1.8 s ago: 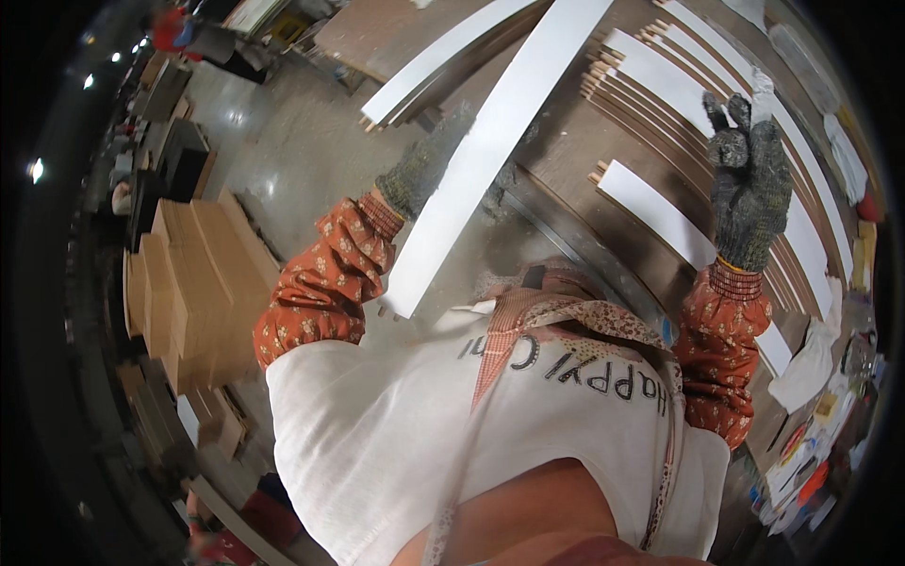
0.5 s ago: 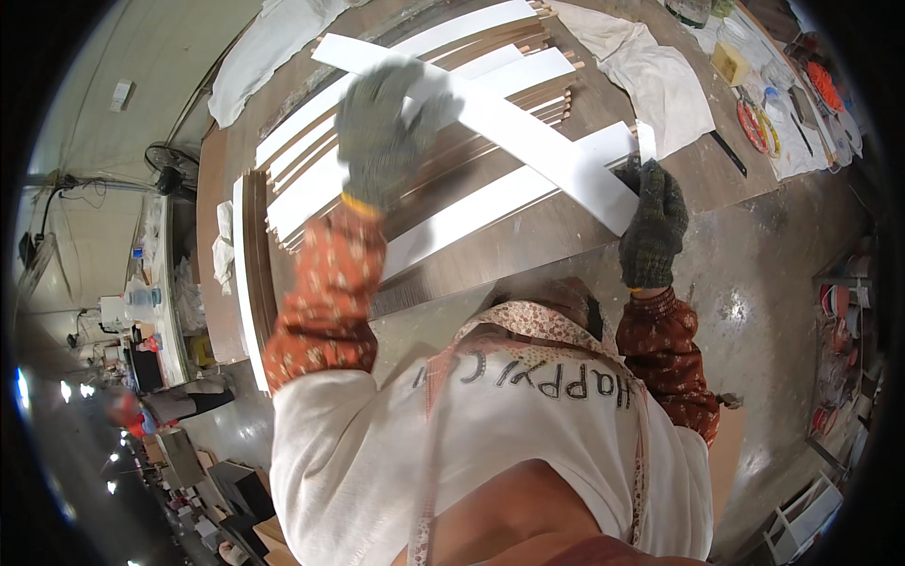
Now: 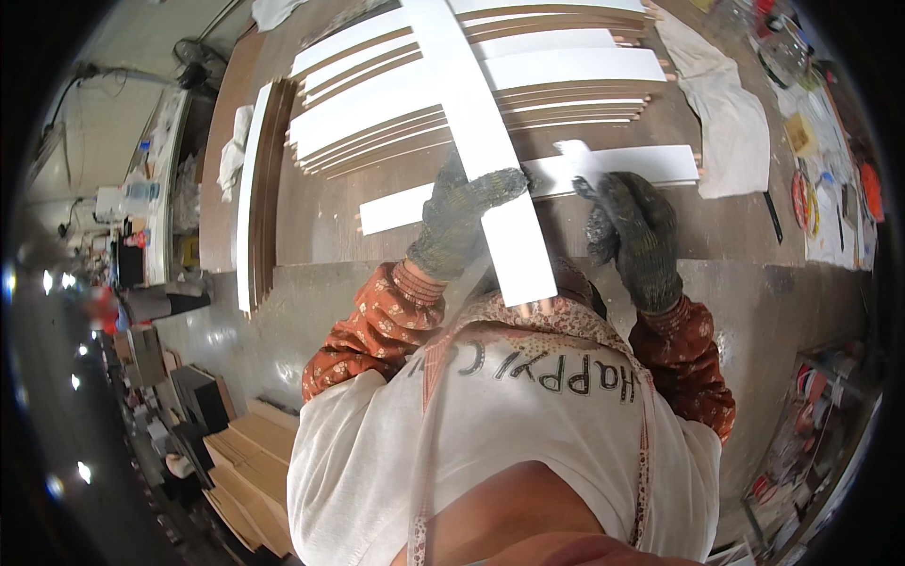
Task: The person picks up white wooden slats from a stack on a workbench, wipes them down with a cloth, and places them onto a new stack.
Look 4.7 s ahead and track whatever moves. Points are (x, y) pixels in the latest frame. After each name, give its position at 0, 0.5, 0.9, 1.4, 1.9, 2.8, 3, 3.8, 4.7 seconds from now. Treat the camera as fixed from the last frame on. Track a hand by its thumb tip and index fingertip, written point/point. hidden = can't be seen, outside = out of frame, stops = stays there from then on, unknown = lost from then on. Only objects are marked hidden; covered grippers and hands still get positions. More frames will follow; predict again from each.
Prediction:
white wooden slat: (474, 113) (445, 125) (440, 126) (421, 89) (374, 73) (217, 191) (212, 178) (324, 161) (587, 148)
small white scraper: (577, 156) (515, 144) (519, 144) (513, 109) (297, 244) outside outside (280, 160) (823, 197)
left hand: (509, 185)/(509, 155) (489, 203)/(483, 159) (500, 209)/(487, 160) (460, 200)/(457, 161) (398, 204)/(391, 165) (249, 255)/(220, 234) (247, 244)/(223, 224) (249, 255)/(241, 219) (347, 181)/(376, 133)
right hand: (597, 203)/(596, 176) (547, 152)/(537, 168) (550, 168)/(540, 166) (538, 137)/(534, 122) (351, 235)/(306, 217) outside outside (316, 171)/(298, 150) (804, 233)/(821, 216)

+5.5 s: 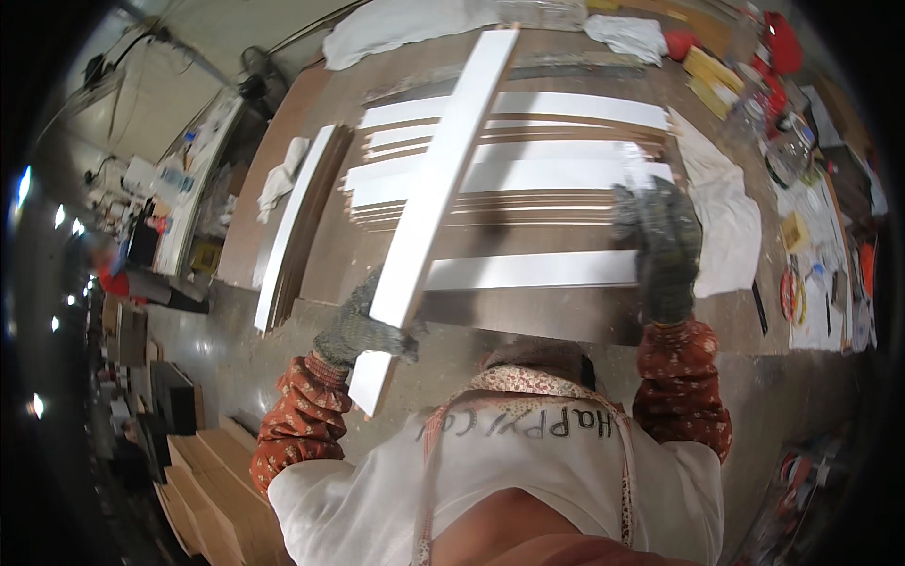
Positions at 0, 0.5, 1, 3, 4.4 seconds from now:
white wooden slat: (431, 198) (431, 206) (329, 218) (295, 199) (295, 199)
white wooden slat: (509, 175) (509, 175) (509, 175) (488, 204) (459, 167)
small white scraper: (635, 167) (369, 220) (506, 31) (565, 146) (511, 233)
left hand: (399, 338)/(411, 272) (401, 333)/(384, 269) (316, 313)/(293, 271) (429, 250)/(416, 214) (447, 180)/(465, 163)
right hand: (648, 216)/(647, 187) (396, 231)/(392, 227) (504, 87)/(500, 70) (579, 177)/(573, 168) (534, 237)/(527, 232)

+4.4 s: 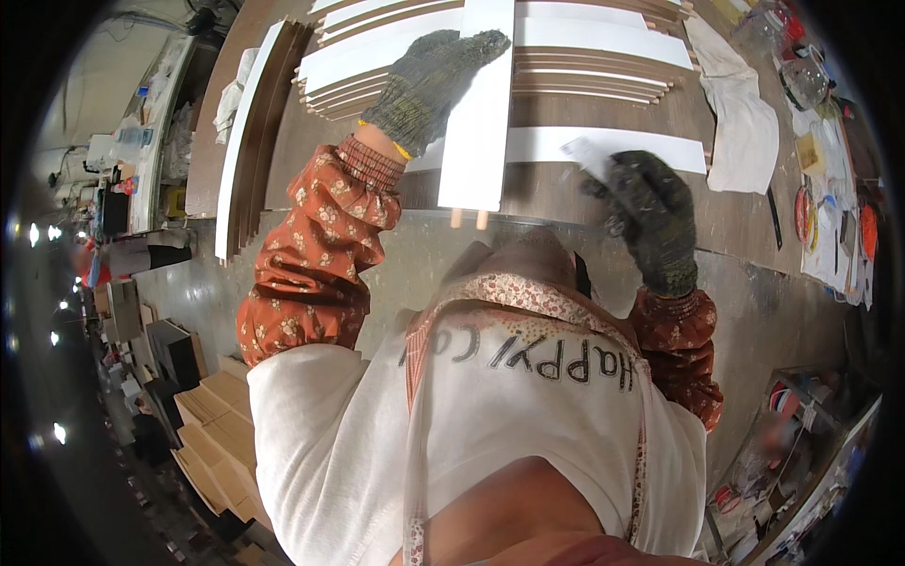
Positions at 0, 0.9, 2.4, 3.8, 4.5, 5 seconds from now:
white wooden slat: (484, 50) (492, 42) (451, 27) (569, 147) (572, 134) (570, 130)
small white scraper: (587, 156) (550, 196) hidden hidden hidden hidden
white wiping cloth: (740, 120) (740, 120) (740, 120) (783, 119) (790, 137) (790, 137)
thin black blade: (775, 218) (775, 218) (775, 218) (775, 218) (739, 215) (727, 226)
left hand: (472, 67)/(501, 42) (476, 65)/(502, 39) (459, 77)/(446, 75) (486, 202)/(494, 143) (488, 179)/(489, 125) (486, 177)/(496, 118)
right hand: (626, 168)/(610, 157) (582, 209)/(580, 198) (820, 239)/(824, 243) (802, 103)/(815, 90) (737, 250)/(754, 223) (732, 248)/(737, 226)

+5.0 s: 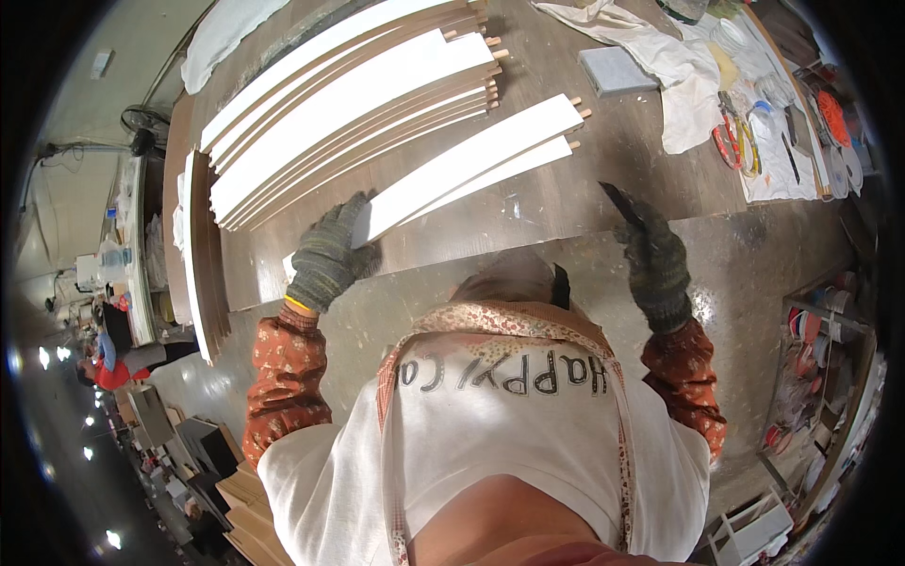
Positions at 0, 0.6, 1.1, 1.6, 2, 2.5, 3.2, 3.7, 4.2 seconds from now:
white wooden slat: (436, 177) (435, 184) (437, 181) (413, 193) (382, 215) (387, 210) (417, 196) (416, 209) (383, 161)
white wiping cloth: (676, 74) (676, 74) (676, 74) (676, 74) (676, 74) (676, 74) (676, 74) (678, 61) (370, 239)
thin black blade: (622, 207) (550, 145) (554, 140) (582, 116) (565, 110) (403, 208) (651, 133) stops
left hand: (374, 249)/(364, 195) (438, 209)/(418, 159) (438, 208)/(418, 160) (445, 210)/(420, 165) (324, 291)/(276, 261) (332, 276)/(296, 250) (388, 250)/(342, 194) (373, 258)/(337, 220) (336, 250)/(300, 215)
right hand: (637, 227)/(633, 201) (556, 160)/(556, 135) (554, 156)/(562, 131) (579, 152)/(578, 120) (577, 134)/(572, 109) (410, 222)/(405, 200) (652, 132)/(678, 100) (705, 36)/(706, 30) (324, 195)/(308, 164)

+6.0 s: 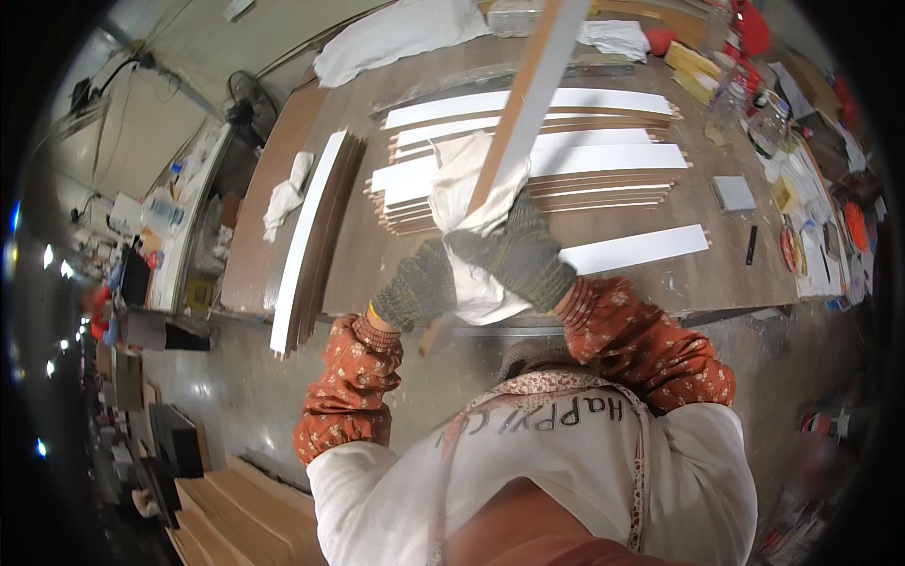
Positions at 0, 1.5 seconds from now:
white wiping cloth: (474, 219) (706, 190)
left hand: (442, 285)/(445, 264) (516, 161)/(525, 162)
right hand: (445, 247)/(466, 192) (791, 251)/(794, 262)

